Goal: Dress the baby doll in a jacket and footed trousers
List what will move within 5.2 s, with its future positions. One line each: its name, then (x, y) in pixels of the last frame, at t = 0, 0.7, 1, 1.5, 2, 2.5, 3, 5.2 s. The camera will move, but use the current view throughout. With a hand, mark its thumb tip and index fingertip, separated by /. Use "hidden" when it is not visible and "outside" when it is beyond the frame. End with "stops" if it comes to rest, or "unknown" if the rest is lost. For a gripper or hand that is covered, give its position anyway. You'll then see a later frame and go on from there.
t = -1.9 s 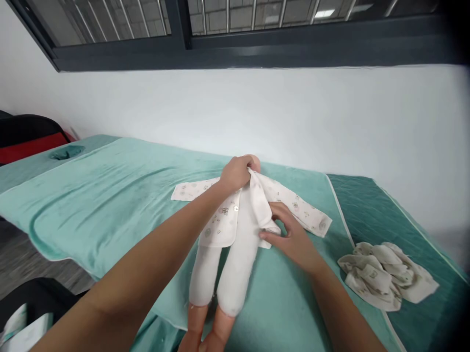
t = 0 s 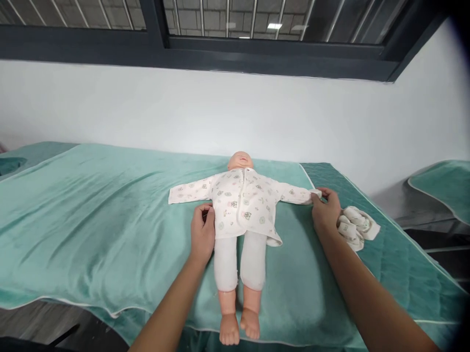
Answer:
baby doll: (242, 231) (242, 231) (242, 231) (247, 218) (250, 210) (245, 209) (244, 208) (252, 211)
white patterned baby jacket: (244, 202) (244, 202) (245, 203) (247, 195) (249, 187) (246, 188) (245, 188) (274, 191)
left hand: (211, 208)/(214, 209) (212, 211)/(214, 212) (215, 201)/(222, 203) (226, 188)/(231, 185) (228, 181)/(230, 178) (191, 178)/(197, 173) (186, 178)/(179, 172) (206, 200)/(206, 200)
right hand: (313, 195)/(316, 189) (292, 200)/(291, 192) (284, 206)/(279, 208) unknown

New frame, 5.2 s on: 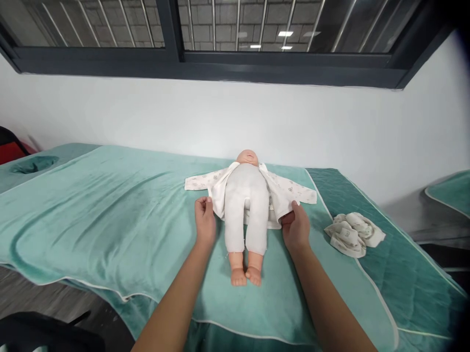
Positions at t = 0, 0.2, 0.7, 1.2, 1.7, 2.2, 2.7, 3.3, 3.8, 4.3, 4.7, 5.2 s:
white patterned baby jacket: (275, 194) (275, 195) (273, 193) (281, 201) (178, 216) stops
white patterned baby trousers: (354, 233) (354, 233) (354, 233) (354, 233) (354, 233) (339, 244) (302, 191) (238, 270) hidden (247, 323) (253, 320) (271, 301)
left hand: (211, 199)/(211, 199) (222, 205)/(215, 198) (209, 208)/(203, 200) (210, 215)/(206, 206) (210, 219)/(208, 209) (236, 246)/(241, 241) (262, 271)/(258, 244) (210, 191)/(193, 175) (300, 221)/(249, 214) (244, 182)/(221, 181) (251, 225)/(243, 212) (283, 220)/(278, 221)
right hand: (294, 201)/(289, 207) (283, 208)/(285, 206) (270, 223)/(277, 206) (286, 224)/(293, 211) (324, 239)/(324, 223) (333, 224)/(337, 221) unknown

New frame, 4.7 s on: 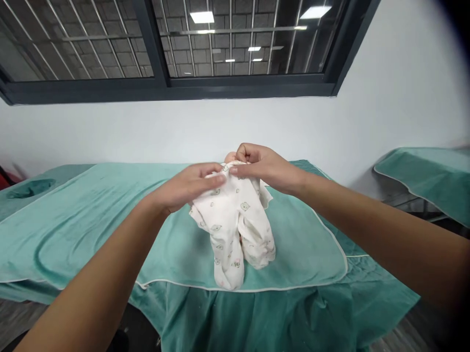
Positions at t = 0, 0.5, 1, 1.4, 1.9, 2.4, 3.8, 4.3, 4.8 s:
white patterned baby trousers: (235, 217) (245, 214) (235, 217) (237, 208) (231, 209) (239, 263) (229, 210) (227, 208) (226, 208)
left hand: (229, 176)/(228, 179) (245, 174)/(246, 181) (231, 168)/(247, 175) (232, 180)/(239, 175) (235, 195)/(247, 196) (252, 237)/(254, 235) (235, 193)/(231, 191) (233, 187)/(231, 188) (226, 182)/(227, 186)
right hand: (233, 172)/(248, 167) (241, 164)/(239, 163) (242, 182)/(236, 183) (239, 182)/(233, 186) unknown

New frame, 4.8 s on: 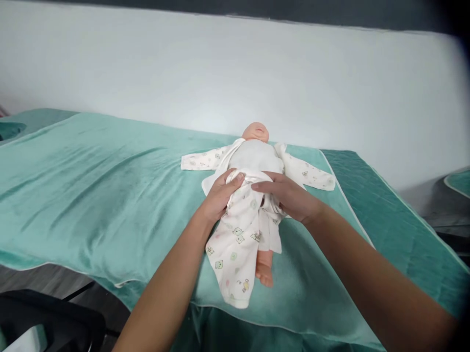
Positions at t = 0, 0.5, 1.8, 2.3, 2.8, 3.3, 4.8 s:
white patterned baby trousers: (242, 230) (239, 232) (260, 245) (272, 259) (260, 267) (264, 267) (247, 227)
left hand: (246, 175)/(245, 179) (244, 183)/(240, 179) (256, 235)/(252, 227) (273, 300)/(264, 284) (240, 302)/(233, 289) (242, 283)/(244, 284) (229, 189)/(230, 186)
right hand: (251, 191)/(244, 187) (245, 210)/(238, 200) (254, 214)/(254, 211) (256, 222)/(253, 222) (258, 238)/(256, 233) (256, 244)/(252, 235) (258, 217)/(262, 221)

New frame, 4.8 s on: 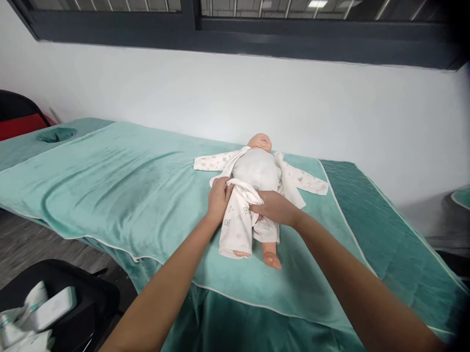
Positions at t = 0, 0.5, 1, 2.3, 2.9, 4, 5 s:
white patterned baby jacket: (290, 182) (290, 182) (282, 169) (289, 178) (294, 182) (289, 167) (289, 167)
left hand: (231, 184)/(232, 183) (235, 180)/(235, 180) (221, 168)/(219, 167) (217, 160)/(220, 160) (197, 177)/(198, 171) (228, 191)/(231, 184) (233, 204)/(233, 201)
right hand: (252, 206)/(255, 210) (252, 195)/(257, 199) (284, 172)/(284, 174) (303, 179)/(306, 178) (318, 202)/(321, 193) (278, 197)/(276, 199) (272, 201)/(268, 206)

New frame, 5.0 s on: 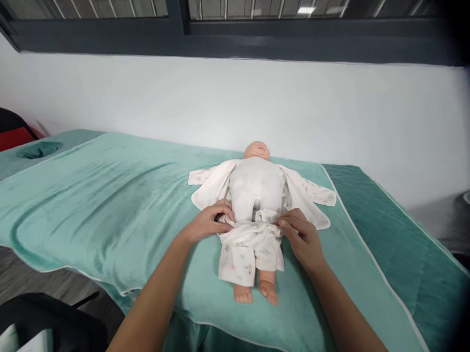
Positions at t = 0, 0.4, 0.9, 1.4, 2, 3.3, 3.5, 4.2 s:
baby doll: (256, 191) (256, 191) (256, 191) (256, 191) (256, 191) (258, 167) stops
white patterned baby trousers: (250, 244) (248, 239) (252, 227) (251, 226) (253, 227) (256, 227) (259, 227) (259, 224)
left hand: (234, 228)/(234, 223) (236, 204)/(232, 206) (239, 189)/(234, 191) (231, 185)/(227, 189) (232, 187)/(230, 191) (236, 192)/(240, 187) (237, 191)/(244, 184) (241, 197)/(246, 186)
right hand: (279, 223)/(274, 228) (258, 218)/(269, 225) (263, 188)/(264, 197) (278, 198)/(281, 201) (282, 193)/(283, 195) (276, 196)/(271, 190) (278, 193)/(273, 184) (275, 200)/(273, 184)

